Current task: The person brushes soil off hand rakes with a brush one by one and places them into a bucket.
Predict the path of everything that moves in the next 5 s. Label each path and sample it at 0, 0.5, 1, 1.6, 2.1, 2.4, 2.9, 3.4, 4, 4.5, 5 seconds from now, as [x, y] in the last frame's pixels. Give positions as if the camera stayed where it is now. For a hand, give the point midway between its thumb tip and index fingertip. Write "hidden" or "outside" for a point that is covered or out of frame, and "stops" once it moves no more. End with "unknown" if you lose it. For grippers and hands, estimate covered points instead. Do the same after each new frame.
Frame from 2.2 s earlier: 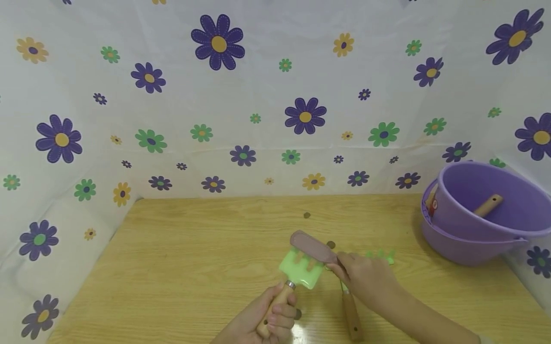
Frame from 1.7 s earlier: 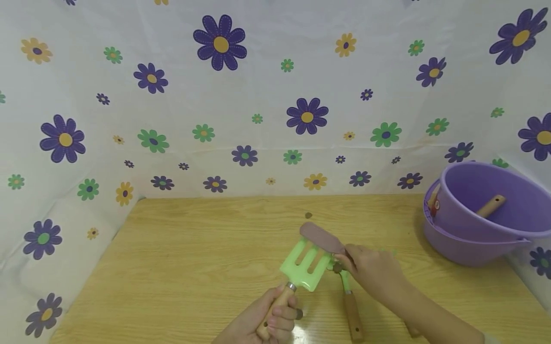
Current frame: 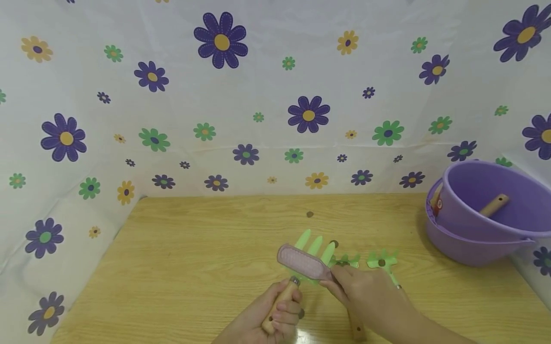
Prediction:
mauve cleaning brush: [315, 269] [318, 268] [324, 257] [335, 247] [354, 238] [378, 241] [427, 256] [460, 280] [483, 292] [481, 292] [476, 290]
green hand fork with wooden handle: [294, 281] [297, 281] [296, 280] [299, 281] [300, 275] [300, 264] [321, 246] [361, 222] [414, 200] [459, 194] [510, 217]
left hand: [284, 280] [285, 280] [284, 281] [285, 280] [286, 276] [288, 265] [312, 252] [346, 226] [398, 202] [423, 189] [427, 214]
right hand: [317, 275] [318, 274] [324, 265] [334, 255] [352, 252] [371, 254] [415, 265] [449, 286] [472, 299] [469, 299] [465, 298]

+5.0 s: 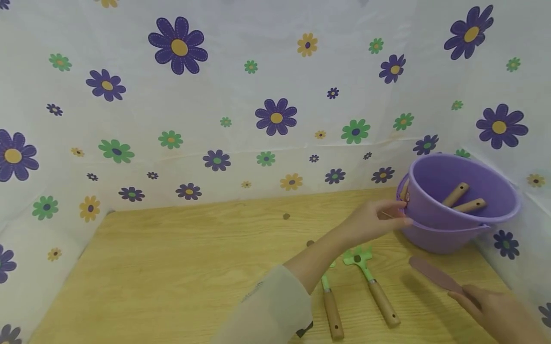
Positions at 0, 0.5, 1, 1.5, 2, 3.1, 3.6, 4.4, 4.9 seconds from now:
mauve cleaning brush: [443, 279] [441, 270] [438, 262] [422, 256] [401, 256] [383, 259] [362, 250] [317, 257] [315, 252]
green hand rake with wooden handle: [327, 291] [327, 291] [327, 291] [327, 291] [323, 290] [305, 278] [291, 270] [286, 260] [285, 257]
left hand: [392, 210] [365, 232] [325, 262] [314, 301] [319, 306] [296, 282] [283, 273] [275, 264] [276, 259]
right hand: [433, 287] [431, 278] [427, 269] [411, 264] [396, 267] [378, 268] [356, 262] [315, 266] [312, 267]

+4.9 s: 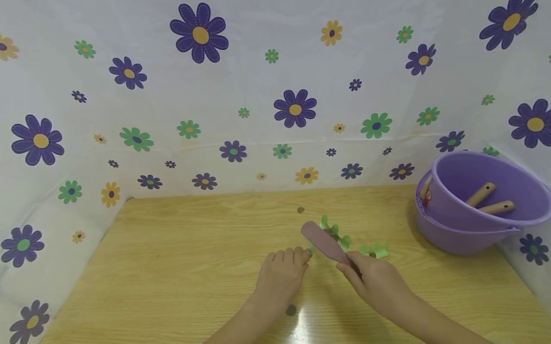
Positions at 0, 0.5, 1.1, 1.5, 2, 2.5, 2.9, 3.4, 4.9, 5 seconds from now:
mauve cleaning brush: [331, 247] [325, 253] [327, 247] [323, 247] [322, 247] [329, 237] [327, 236] [310, 244] stops
green hand rake with wooden handle: [308, 253] [305, 253] [299, 255] [296, 255] [292, 255] [283, 255] [283, 256] [290, 252] [285, 250] [285, 250]
left hand: [292, 252] [289, 253] [283, 254] [277, 255] [272, 255] [265, 254] [264, 253] [273, 254] [269, 250] [269, 250]
right hand: [329, 263] [324, 266] [325, 254] [326, 251] [329, 252] [331, 244] [323, 248] [305, 256] [315, 248] [315, 247]

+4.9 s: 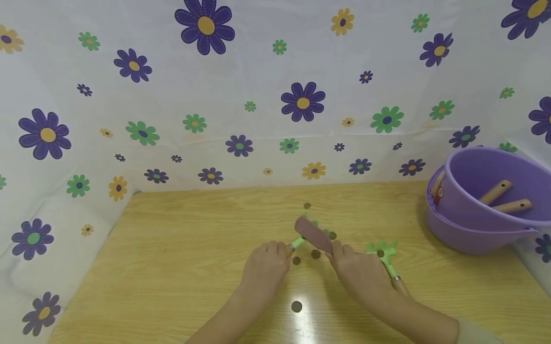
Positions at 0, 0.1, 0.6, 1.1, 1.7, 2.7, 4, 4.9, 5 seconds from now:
mauve cleaning brush: [321, 240] [321, 240] [323, 241] [334, 236] [341, 234] [319, 246] [330, 242] [332, 238] [334, 234]
green hand rake with wooden handle: [292, 247] [292, 247] [291, 247] [286, 245] [287, 245] [298, 247] [300, 251] stops
left hand: [275, 246] [275, 247] [270, 248] [267, 247] [269, 244] [282, 248] [283, 250] stops
right hand: [322, 246] [322, 245] [324, 243] [333, 241] [337, 242] [318, 261] [332, 250] [336, 244] [336, 240]

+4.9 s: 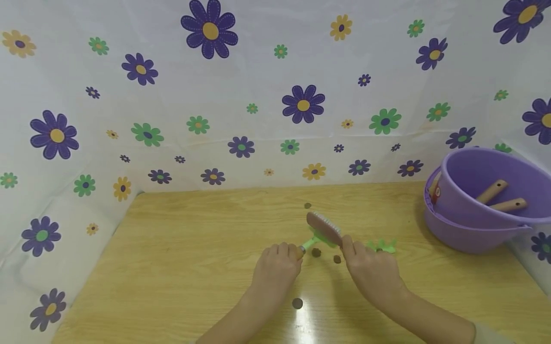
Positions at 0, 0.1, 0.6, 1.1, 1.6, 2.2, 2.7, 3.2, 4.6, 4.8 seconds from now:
mauve cleaning brush: [331, 235] [333, 231] [331, 233] [324, 245] [326, 247] [331, 242] [332, 241] [331, 241] [351, 222] [346, 226]
right hand: [335, 241] [336, 237] [324, 245] [320, 260] [322, 261] [328, 257] [332, 248] [335, 247] [346, 234] [340, 239]

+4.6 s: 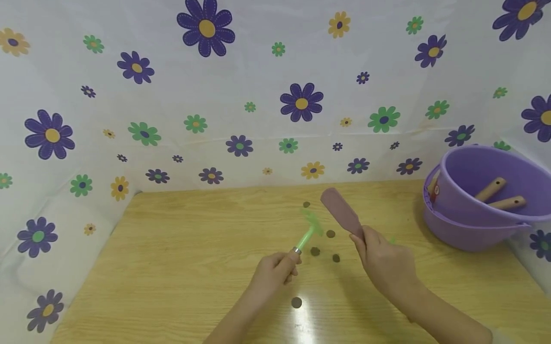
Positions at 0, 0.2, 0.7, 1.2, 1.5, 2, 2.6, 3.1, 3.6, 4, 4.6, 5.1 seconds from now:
mauve cleaning brush: [350, 221] [345, 225] [334, 230] [322, 246] [323, 244] [327, 238] [334, 229] [335, 228] [335, 232] [338, 230] [342, 218] [320, 247]
right hand: [345, 233] [339, 238] [332, 237] [324, 253] [325, 252] [328, 244] [333, 242] [333, 239] [331, 243] [334, 238] [337, 231] [325, 255]

